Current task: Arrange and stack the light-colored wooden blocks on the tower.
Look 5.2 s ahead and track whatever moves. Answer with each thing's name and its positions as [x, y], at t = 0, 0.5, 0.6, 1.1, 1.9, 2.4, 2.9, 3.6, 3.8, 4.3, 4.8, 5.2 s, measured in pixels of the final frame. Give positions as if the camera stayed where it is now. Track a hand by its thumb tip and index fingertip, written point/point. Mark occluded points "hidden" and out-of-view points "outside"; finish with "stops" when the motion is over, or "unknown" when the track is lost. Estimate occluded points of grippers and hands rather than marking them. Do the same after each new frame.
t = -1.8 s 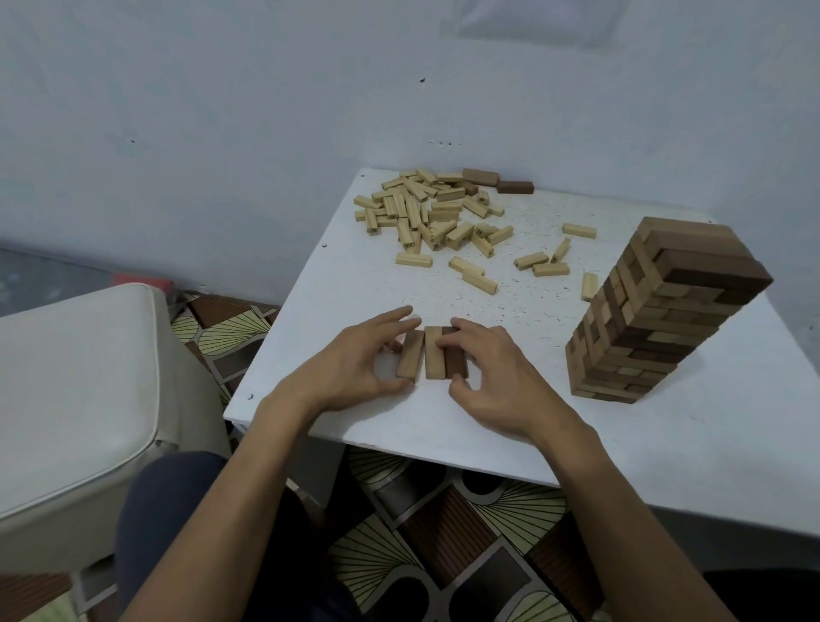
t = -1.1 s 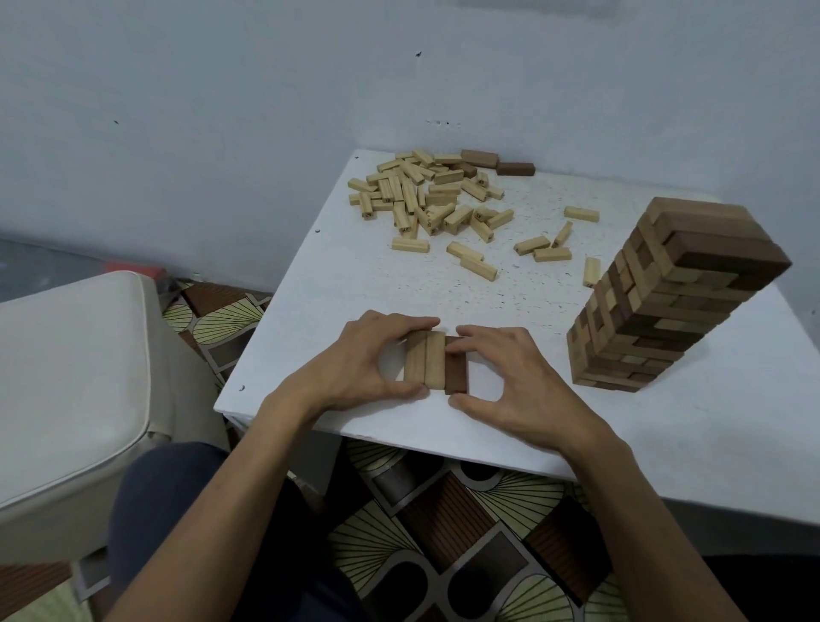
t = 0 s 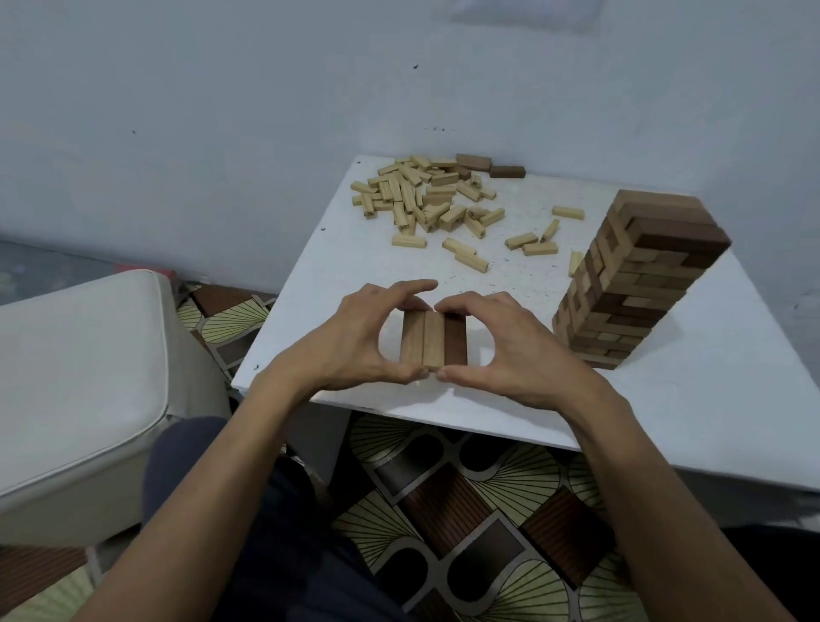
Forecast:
row of three wooden blocks (tan, pale, dark): [434, 340] [515, 283] [546, 263] [700, 185] [691, 197] [687, 203] stops
left hand: [427, 371]/[434, 282] [497, 322]/[524, 210] [530, 303]/[555, 183] [684, 225]/[706, 108] [696, 228]/[691, 131] [685, 244]/[681, 134] [666, 246]/[672, 142] [710, 232]/[681, 130] [690, 138]/[628, 122] [641, 170]/[619, 156] [653, 178]/[630, 159] [664, 166]/[622, 154]
right hand: [438, 372]/[433, 305] [516, 330]/[509, 235] [550, 312]/[546, 208] [707, 229]/[699, 128] [700, 231]/[687, 147] [701, 242]/[682, 151] [700, 244]/[682, 157] [696, 252]/[691, 139] [816, 151]/[755, 126] [785, 188]/[716, 172] [750, 198]/[709, 167] [778, 194]/[720, 167]

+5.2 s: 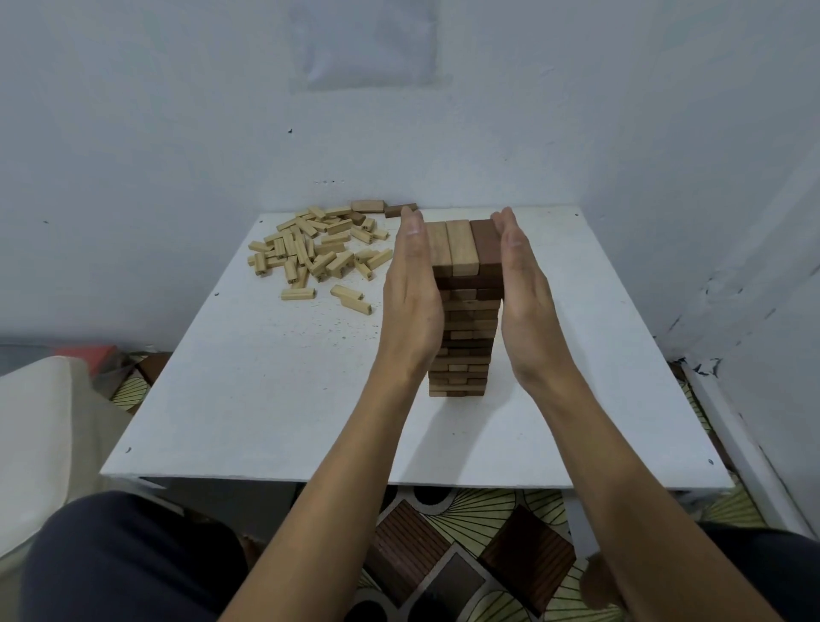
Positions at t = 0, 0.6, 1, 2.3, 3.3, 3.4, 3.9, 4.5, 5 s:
left hand: [419, 220]/[416, 204] [480, 289]/[431, 159] [482, 287]/[452, 163] [398, 256]/[415, 239] [403, 265]/[421, 248] [403, 272]/[425, 256] [411, 290]/[428, 272] [409, 314]/[438, 299] [415, 311]/[436, 300]
right hand: [512, 233]/[500, 205] [490, 271]/[502, 187] [494, 281]/[497, 197] [519, 251]/[476, 231] [512, 266]/[476, 247] [512, 273]/[477, 255] [503, 288]/[474, 268] [499, 313]/[474, 292] [497, 313]/[476, 292]

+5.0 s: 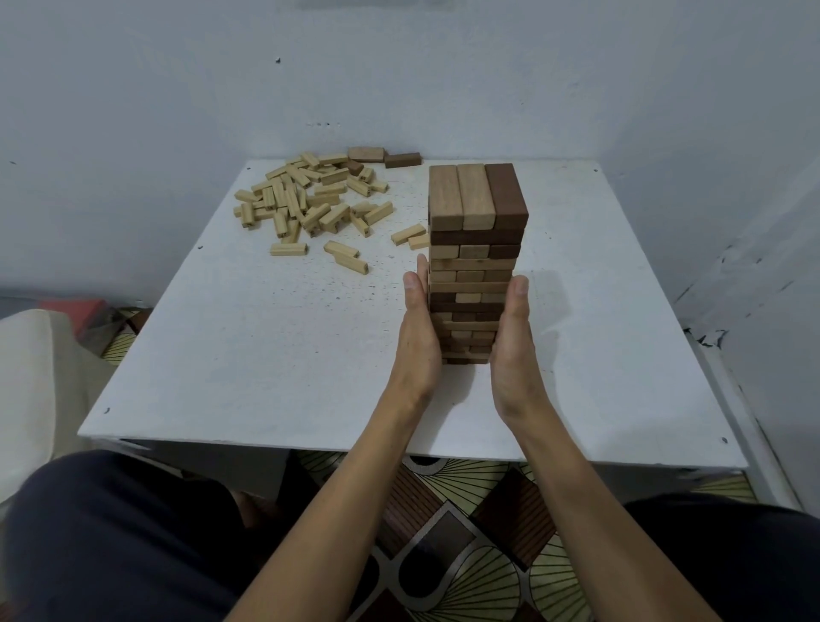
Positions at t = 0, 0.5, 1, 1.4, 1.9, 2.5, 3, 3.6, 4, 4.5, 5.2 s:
left hand: [416, 269]/[439, 259] [417, 268]/[441, 257] [409, 281]/[459, 268] [409, 283]/[459, 271] [413, 285]/[462, 271] [417, 284]/[469, 270] [405, 296]/[406, 283] [319, 333]/[334, 315] [298, 183]/[309, 176] [344, 155]/[351, 153] [346, 167]/[355, 162]
right hand: [510, 274]/[484, 251] [510, 276]/[480, 254] [512, 285]/[478, 270] [512, 287]/[479, 263] [509, 285]/[477, 264] [510, 285]/[477, 266] [528, 322]/[518, 304] [320, 337]/[304, 348] [343, 180]/[342, 185] [387, 153]/[383, 136] [392, 162]/[386, 152]

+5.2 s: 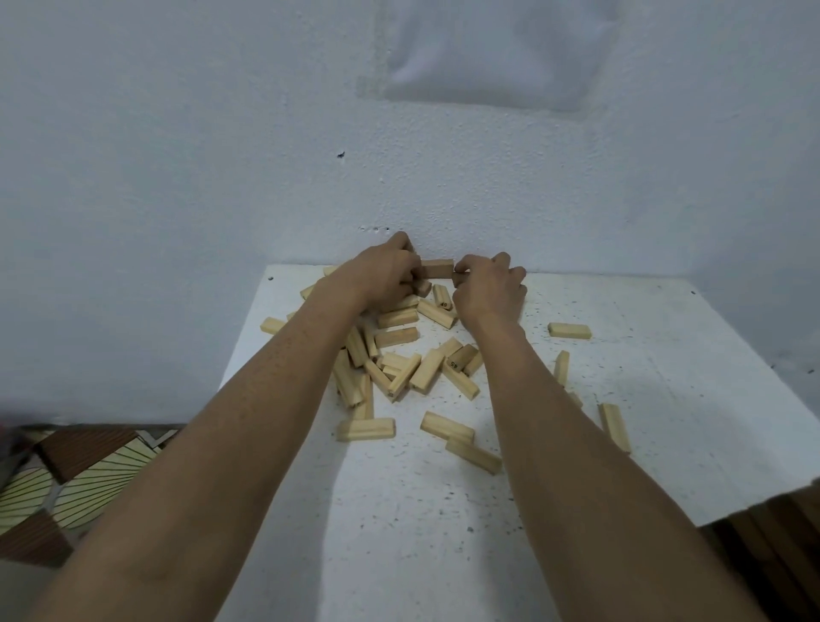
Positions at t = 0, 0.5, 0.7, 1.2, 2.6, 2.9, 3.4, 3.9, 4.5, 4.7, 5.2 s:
pair of light brown wooden blocks: [432, 273] [438, 247] [430, 230] [376, 518] outside outside outside outside outside outside outside
dark brown wooden block: [460, 277] [477, 265] [479, 270] [426, 488] outside outside outside outside outside outside outside
left hand: [411, 284]/[418, 275] [433, 269]/[432, 253] [424, 260]/[422, 241] [396, 524]/[375, 532] outside outside outside outside/[440, 613] outside/[408, 587] outside/[410, 592] outside/[411, 611]
right hand: [472, 281]/[458, 266] [490, 278]/[490, 259] [496, 281]/[496, 257] [425, 508]/[439, 481] outside outside outside/[473, 592] outside outside/[522, 601] outside/[513, 599] outside/[523, 607]

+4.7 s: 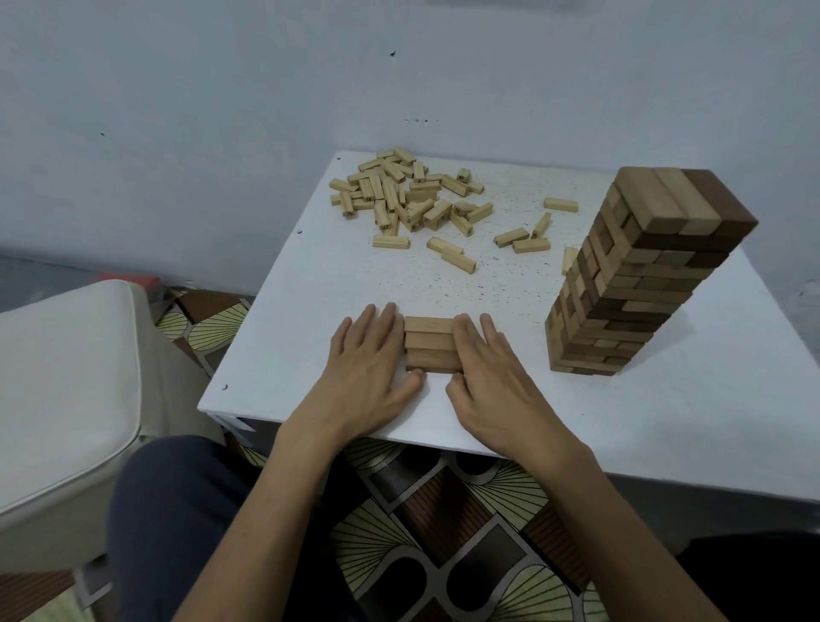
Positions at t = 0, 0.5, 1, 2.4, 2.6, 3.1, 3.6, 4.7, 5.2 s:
pair of light brown wooden blocks: [430, 333] [429, 334] [433, 334] [600, 216] [713, 148] [707, 158] [705, 164] [696, 166] [697, 165]
dark brown wooden block: [433, 360] [429, 360] [436, 361] [604, 267] [720, 198] [704, 197] [703, 201] [695, 201] [695, 199]
left hand: [419, 370]/[401, 306] [417, 370]/[399, 309] [420, 372]/[411, 296] [575, 290]/[571, 94] [680, 220]/[684, 32] [690, 206]/[683, 64] [701, 211]/[677, 75] [714, 224]/[677, 97] [720, 131]/[645, 83]
right hand: [453, 366]/[459, 312] [455, 371]/[463, 314] [449, 368]/[458, 299] [635, 288]/[632, 121] [775, 229]/[748, 62] [762, 209]/[732, 90] [755, 220]/[722, 106] [726, 229]/[708, 126] [812, 137]/[754, 89]

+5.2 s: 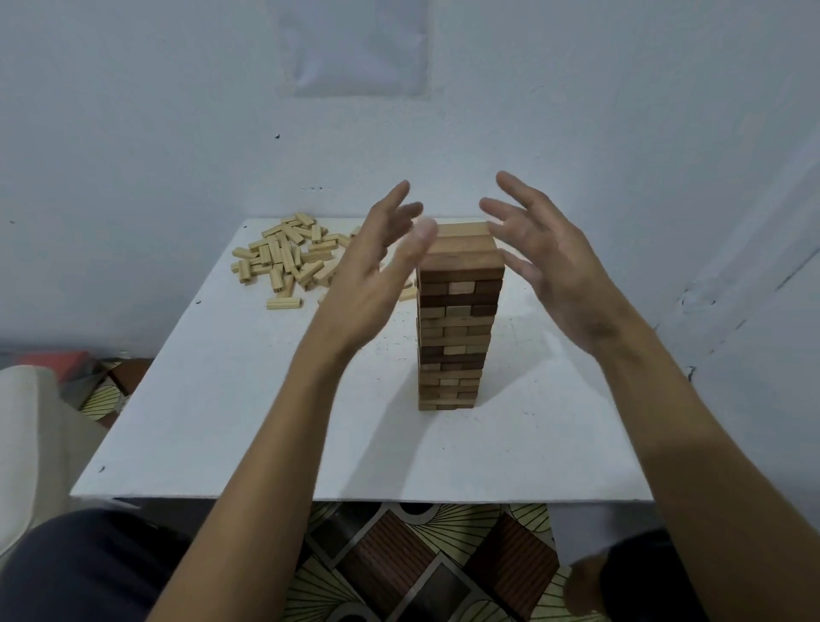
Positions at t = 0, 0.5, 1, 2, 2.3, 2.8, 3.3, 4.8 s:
left hand: [433, 222]/[411, 177] [408, 238]/[405, 212] [415, 241]/[411, 213] [392, 255]/[402, 230] [398, 275]/[416, 255] [403, 293]/[418, 271] [403, 313]/[426, 286] [406, 346]/[423, 325]
right hand: [493, 224]/[492, 176] [514, 231]/[496, 208] [511, 245]/[490, 209] [517, 256]/[489, 232] [506, 272]/[474, 254] [504, 293]/[470, 274] [497, 317]/[471, 291] [490, 348]/[467, 325]

